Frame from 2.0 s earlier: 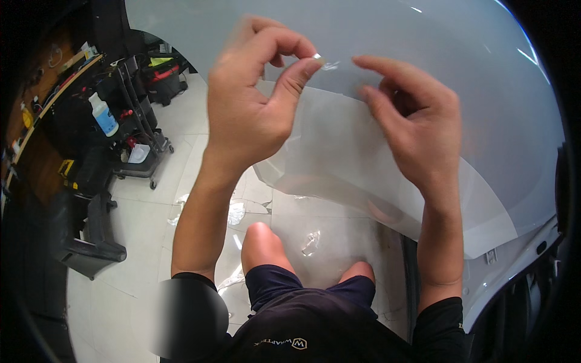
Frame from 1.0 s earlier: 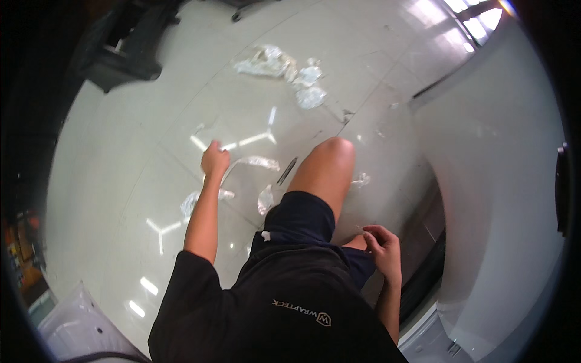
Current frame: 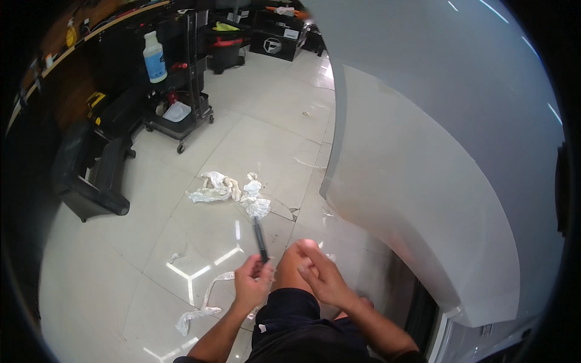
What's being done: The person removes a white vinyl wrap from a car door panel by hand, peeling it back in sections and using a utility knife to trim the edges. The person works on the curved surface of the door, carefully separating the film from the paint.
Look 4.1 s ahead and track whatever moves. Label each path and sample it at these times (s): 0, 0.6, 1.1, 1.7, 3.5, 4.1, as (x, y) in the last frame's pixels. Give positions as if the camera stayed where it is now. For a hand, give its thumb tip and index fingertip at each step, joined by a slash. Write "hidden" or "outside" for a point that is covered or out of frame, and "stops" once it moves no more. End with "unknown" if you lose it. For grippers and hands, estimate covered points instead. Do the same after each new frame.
black and silver utility knife: (261, 242) (382, 269) (376, 260) (381, 271) (385, 207) (387, 209)
white vinyl wrap sheet: (427, 186) (427, 186) (427, 205) (440, 213) (444, 220) (434, 195)
left hand: (269, 266)/(269, 263) (368, 104)/(373, 74) (362, 88)/(366, 82) (361, 103)/(357, 79) (346, 106)/(333, 95) (341, 91)/(342, 68)
right hand: (303, 267)/(301, 255) (382, 271)/(371, 268) (374, 264)/(364, 262) (373, 271)/(363, 269) (403, 213)/(402, 208) (401, 218)/(401, 209)

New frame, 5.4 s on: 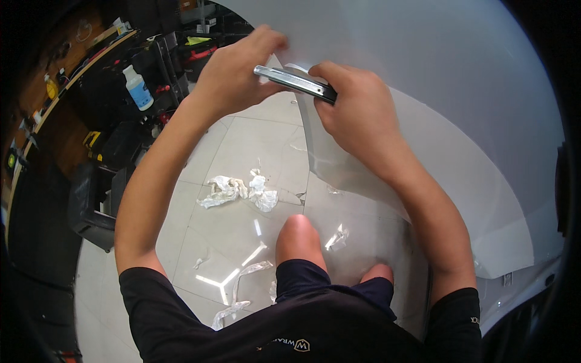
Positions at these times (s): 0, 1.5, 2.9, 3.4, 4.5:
black and silver utility knife: (304, 85) (353, 157) (358, 156) (350, 144) (355, 141)
white vinyl wrap sheet: (419, 159) (402, 130) (396, 131) stops
left hand: (279, 71)/(285, 49) (290, 75)/(285, 75) (303, 65)/(276, 73) stops
right hand: (320, 94)/(319, 83) (385, 171)/(364, 148) (390, 174)/(372, 165) (389, 166)/(366, 154) (387, 164)/(369, 151)

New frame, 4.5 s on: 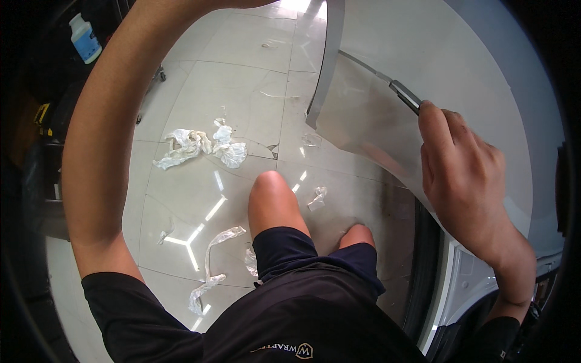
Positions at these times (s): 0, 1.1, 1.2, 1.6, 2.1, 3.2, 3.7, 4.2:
black and silver utility knife: (403, 93) (397, 95) (398, 95) (403, 95) (400, 94) (402, 93) (409, 106) (440, 142)
white vinyl wrap sheet: (434, 91) (442, 93) (442, 93) (441, 92) (437, 90) (439, 94) (454, 110) (459, 125)
right hand: (440, 134)/(428, 114) (430, 141)/(423, 113) (429, 141)/(422, 114) (434, 138)/(424, 114) (430, 141)/(423, 114) (436, 132)/(427, 113) (433, 152)/(433, 127) (455, 189)/(458, 161)

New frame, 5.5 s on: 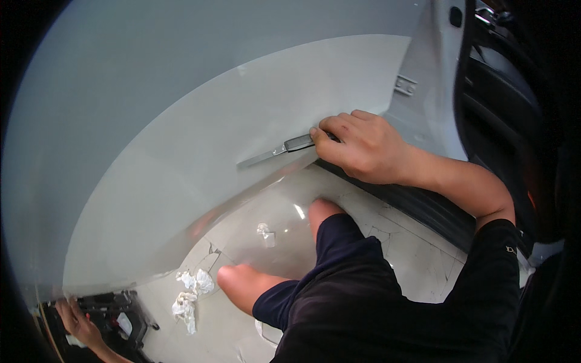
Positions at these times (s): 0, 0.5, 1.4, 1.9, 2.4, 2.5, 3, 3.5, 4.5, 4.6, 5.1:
black and silver utility knife: (299, 143) (393, 101) (428, 96) (311, 229) (281, 267) (283, 267) (292, 266) stops
white vinyl wrap sheet: (222, 150) (236, 132) (239, 131) (178, 180) (130, 239) (127, 246) (134, 290) (135, 318) (141, 303) (142, 299) (147, 292)
left hand: (70, 304)/(64, 296) (67, 299)/(71, 302) (67, 295)/(75, 301) (78, 294)/(79, 297) (97, 309)/(102, 322) (101, 308)/(106, 321) (94, 316)/(104, 326) (95, 333)/(113, 346) (90, 309)/(87, 302) (96, 312)/(93, 305) (109, 318)/(104, 314)
right hand: (335, 149)/(322, 139) (414, 111)/(406, 103) (446, 113)/(442, 102) (319, 233)/(318, 231) (285, 269)/(281, 261) (264, 278)/(256, 270) (78, 301)/(75, 298) (90, 307)/(87, 305) (87, 324)/(87, 313) (88, 326)/(89, 313) (91, 345)/(98, 329)

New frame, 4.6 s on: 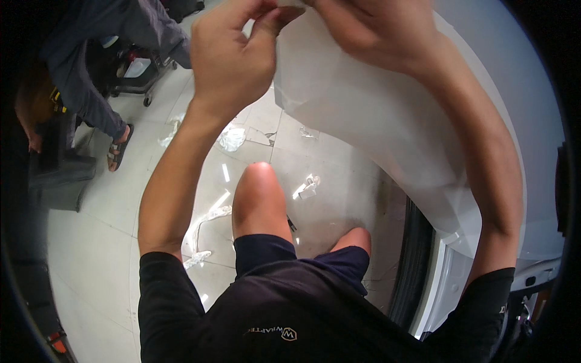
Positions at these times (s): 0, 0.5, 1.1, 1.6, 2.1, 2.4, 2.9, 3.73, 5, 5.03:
white vinyl wrap sheet: (399, 118) (412, 127) (412, 131) (443, 133) (452, 147) (451, 155) (463, 171) (475, 193) (478, 214) (478, 214)
left hand: (282, 7)/(289, 4) (283, 31)/(278, 22) (309, 22)/(294, 12) (274, 40)/(259, 50) (289, 54)/(280, 60) (282, 58)/(272, 63) (317, 83)/(295, 90) (347, 144)/(324, 146) (357, 242)/(343, 241) (357, 244)/(344, 243)
right hand: outside outside/(285, 5) outside/(282, 13) (280, 14)/(311, 23) (283, 14)/(302, 31) (287, 18)/(301, 35) (333, 54)/(350, 75) (401, 157)/(405, 169) (394, 281)/(406, 282) (393, 282)/(406, 283)

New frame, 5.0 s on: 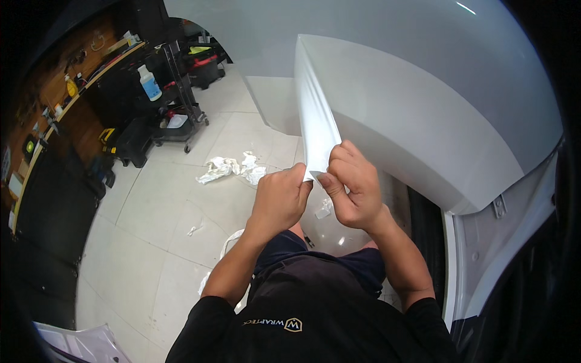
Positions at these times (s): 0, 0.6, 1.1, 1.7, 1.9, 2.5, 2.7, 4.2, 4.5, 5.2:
white vinyl wrap sheet: (395, 118) (394, 109) (401, 114) (407, 108) (407, 110) (414, 116) (414, 117) (438, 136) stops
left hand: (311, 179)/(300, 180) (306, 144)/(305, 152) (312, 76)/(315, 86) (320, 102)/(324, 111) (324, 106)/(329, 112) (341, 139)/(352, 145) (339, 149)/(350, 156) (365, 124)/(389, 115) (383, 132)/(393, 118) (417, 152)/(394, 152)
right hand: (321, 176)/(340, 183) (328, 199)/(348, 200) (317, 205)/(324, 198) (359, 99)/(365, 116) (321, 61)/(318, 82) (334, 104)/(328, 109) (338, 113)/(331, 116) (393, 198)/(385, 190) (396, 214)/(387, 207) (399, 241)/(385, 236)

